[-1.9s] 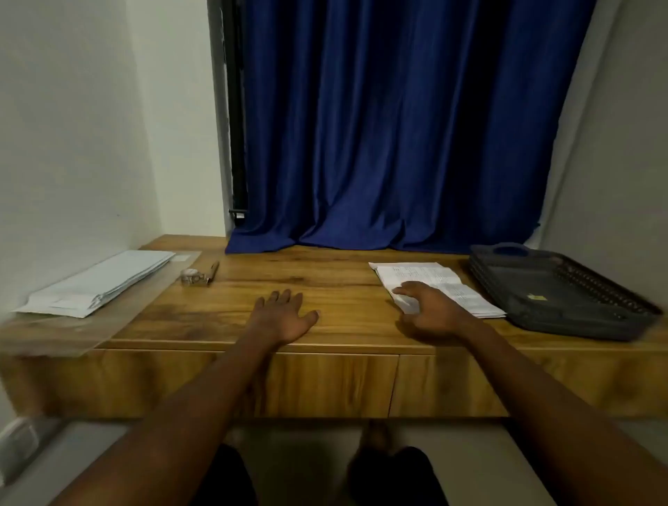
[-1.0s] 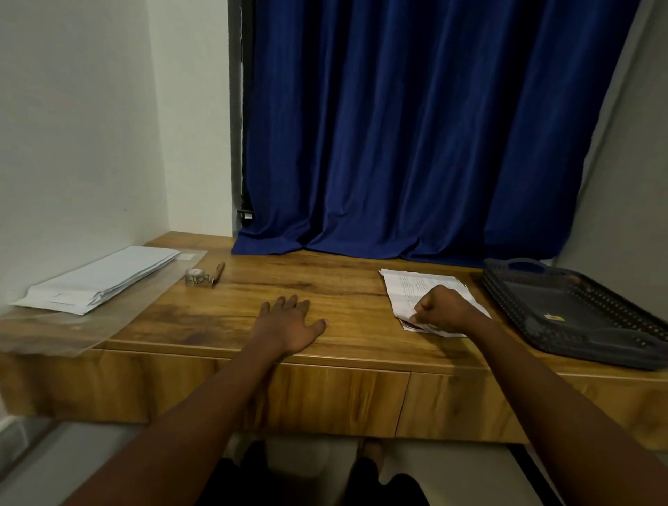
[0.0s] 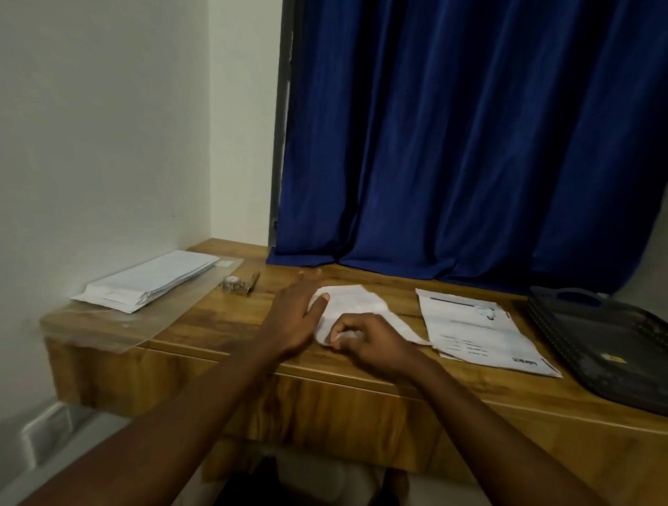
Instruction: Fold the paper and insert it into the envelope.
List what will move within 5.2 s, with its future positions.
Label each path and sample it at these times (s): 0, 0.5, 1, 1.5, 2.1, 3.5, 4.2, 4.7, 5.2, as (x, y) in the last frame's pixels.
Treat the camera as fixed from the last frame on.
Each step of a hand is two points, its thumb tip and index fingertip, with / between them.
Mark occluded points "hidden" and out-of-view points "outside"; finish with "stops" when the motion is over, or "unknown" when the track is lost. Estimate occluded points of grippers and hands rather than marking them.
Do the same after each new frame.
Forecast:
handwritten paper sheet: (360, 308) (338, 323) (344, 321) (334, 328) (327, 326) (331, 323) (337, 314) (343, 305) (337, 313)
left hand: (325, 293)/(329, 278) (328, 342)/(317, 321) (320, 332)/(315, 312) (315, 322)/(300, 304) (295, 316)/(283, 298) (296, 330)/(286, 327) (307, 313)/(299, 294) (312, 302)/(300, 284) (317, 303)/(319, 288)
right hand: (334, 338)/(327, 341) (377, 334)/(374, 340) (323, 329)/(326, 317) (353, 319)/(368, 317) (359, 317)/(369, 307) (317, 407)/(314, 340) (367, 312)/(364, 315) (376, 278)/(374, 283) (357, 295)/(359, 283)

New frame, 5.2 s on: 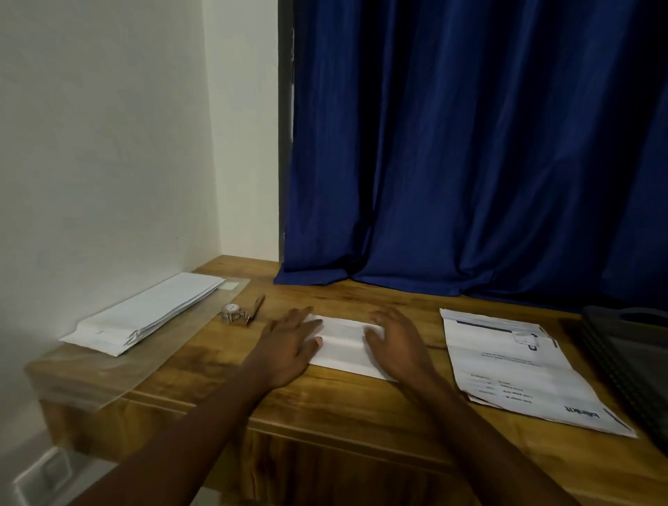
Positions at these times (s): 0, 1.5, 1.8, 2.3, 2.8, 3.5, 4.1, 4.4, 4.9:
handwritten paper sheet: (344, 346) (344, 370) (340, 400) (348, 374) (351, 381) (352, 383) (345, 419) (335, 395) (347, 366)
left hand: (320, 337)/(323, 317) (328, 418)/(325, 359) (309, 453)/(316, 385) (298, 361)/(292, 340) (310, 366)/(315, 352) (333, 384)/(323, 351) (323, 445)/(331, 395) (304, 387)/(309, 375) (302, 374)/(302, 355)
right hand: (367, 326)/(370, 310) (350, 396)/(368, 354) (361, 454)/(372, 383) (403, 381)/(406, 393) (394, 382)/(403, 355) (367, 389)/(383, 360) (363, 465)/(373, 400) (352, 413)/(371, 399) (351, 343)/(353, 356)

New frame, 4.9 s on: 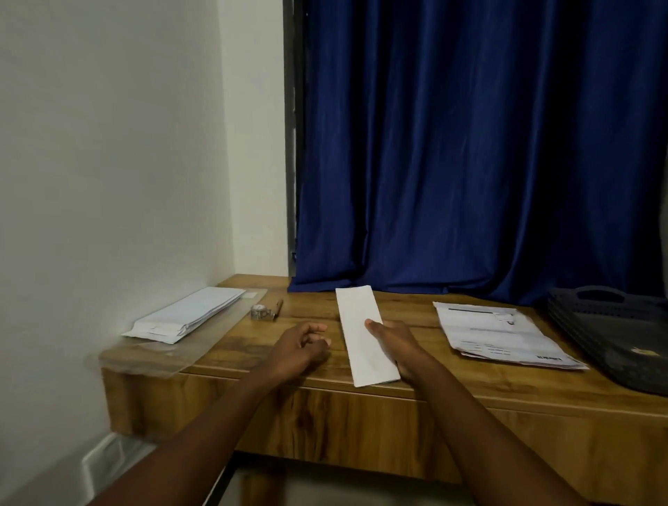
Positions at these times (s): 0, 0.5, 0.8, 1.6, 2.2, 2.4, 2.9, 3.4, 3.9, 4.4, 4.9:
handwritten paper sheet: (364, 336) (372, 354) (374, 355) (375, 354) (376, 355) (377, 351) (406, 370) (406, 376) (407, 382) stops
white envelope: (188, 310) (188, 310) (212, 302) (206, 285) (248, 243) (325, 257) (338, 327) (323, 328) (320, 337) (319, 334) (319, 328)
left hand: (330, 341)/(328, 330) (212, 313)/(202, 303) (203, 320)/(188, 311) (180, 283)/(168, 291) (222, 236)/(226, 238) (303, 277)/(300, 276) (377, 352)/(381, 365) (393, 373)/(386, 302) (384, 378)/(375, 313) (383, 378)/(378, 308) (385, 374)/(380, 308)
right hand: (366, 317)/(368, 328) (368, 334)/(372, 324) (368, 332)/(374, 319) (370, 333)/(375, 318) (374, 335)/(363, 332) (378, 310)/(366, 326) (386, 332)/(393, 339) (393, 337)/(396, 338) (393, 346)/(397, 351) (381, 343)/(385, 349) (380, 345)/(391, 346)

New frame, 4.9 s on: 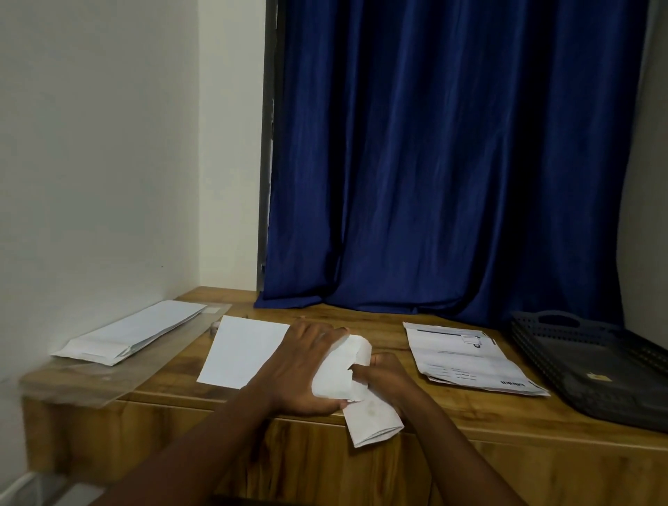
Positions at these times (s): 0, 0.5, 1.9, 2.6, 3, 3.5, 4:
handwritten paper sheet: (368, 411) (365, 397) (399, 384) (380, 375) (359, 367) (353, 359) hidden
white envelope: (276, 355) (265, 359) (258, 355) (264, 354) (257, 357) stops
left hand: (349, 402)/(346, 329) (346, 386)/(331, 321) (337, 386)/(326, 320) (337, 388)/(330, 322) (334, 385)/(322, 318) (332, 382)/(318, 314) (335, 384)/(323, 318)
right hand: (345, 369)/(357, 370) (348, 344)/(353, 361) (367, 354)/(380, 369) (342, 356)/(368, 354) (338, 340)/(360, 322) (379, 359)/(386, 370) (340, 369)/(333, 374)

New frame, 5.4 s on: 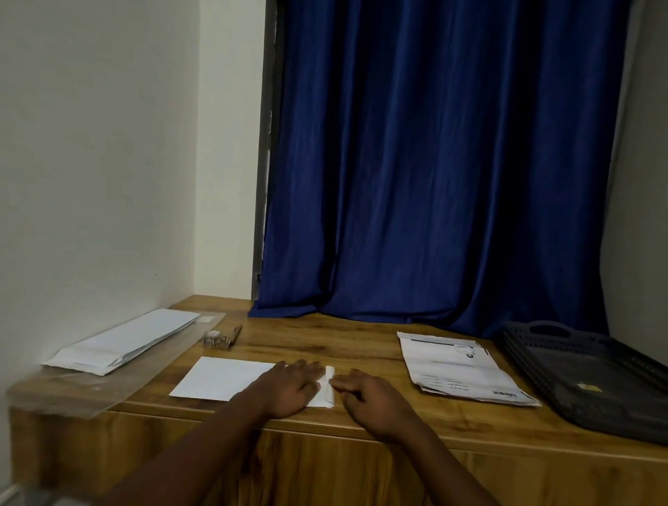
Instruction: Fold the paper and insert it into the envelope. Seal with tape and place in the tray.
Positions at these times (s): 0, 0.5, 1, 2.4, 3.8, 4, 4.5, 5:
white envelope: (253, 380) (252, 380) (283, 401) (308, 387) stops
small clear tape roll: (213, 338) (213, 338) (213, 338) (213, 338) (213, 338) (214, 335) (280, 329) (313, 358)
left hand: (318, 382)/(325, 365) (320, 383)/(330, 370) (251, 437)/(260, 380) (262, 369)/(263, 365) (222, 342)/(212, 320) (226, 341)/(215, 331) (286, 333)/(287, 330) (323, 367)/(320, 349)
right hand: (342, 392)/(330, 376) (317, 425)/(324, 381) (330, 439)/(336, 404) (365, 377)/(367, 382) (301, 383)/(305, 364) (301, 383)/(305, 364) (308, 363)/(314, 347) (327, 363)/(325, 361)

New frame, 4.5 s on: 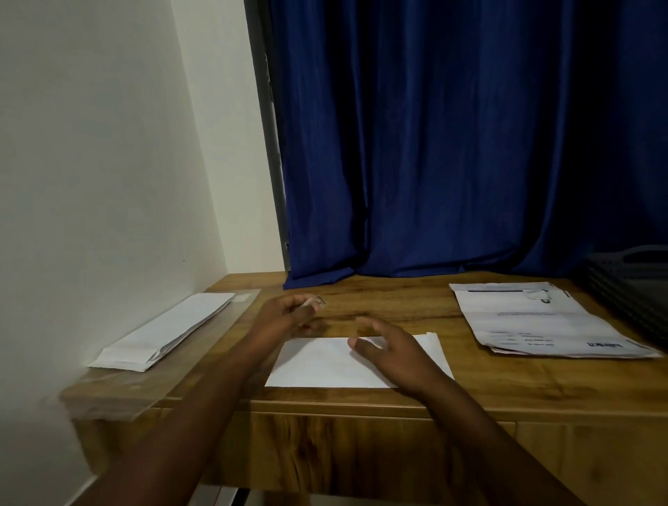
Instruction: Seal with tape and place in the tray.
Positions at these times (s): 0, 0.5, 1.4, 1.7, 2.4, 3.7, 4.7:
small clear tape roll: (311, 304) (353, 331) (342, 319) (273, 318) (249, 343) stops
piece of clear tape: hidden hidden (378, 323) (375, 327) (397, 306) (411, 345) (409, 346)
left hand: (319, 306)/(321, 302) (368, 340)/(361, 318) (345, 324)/(339, 306) (281, 320)/(273, 306) (375, 355)/(363, 328) (402, 377)/(408, 341) (402, 378)/(412, 346)
right hand: (349, 337)/(354, 317) (372, 333)/(368, 332) (386, 319)/(381, 320) (382, 324)/(377, 324) (402, 302)/(399, 301) (407, 341)/(406, 341) (396, 337)/(404, 331)

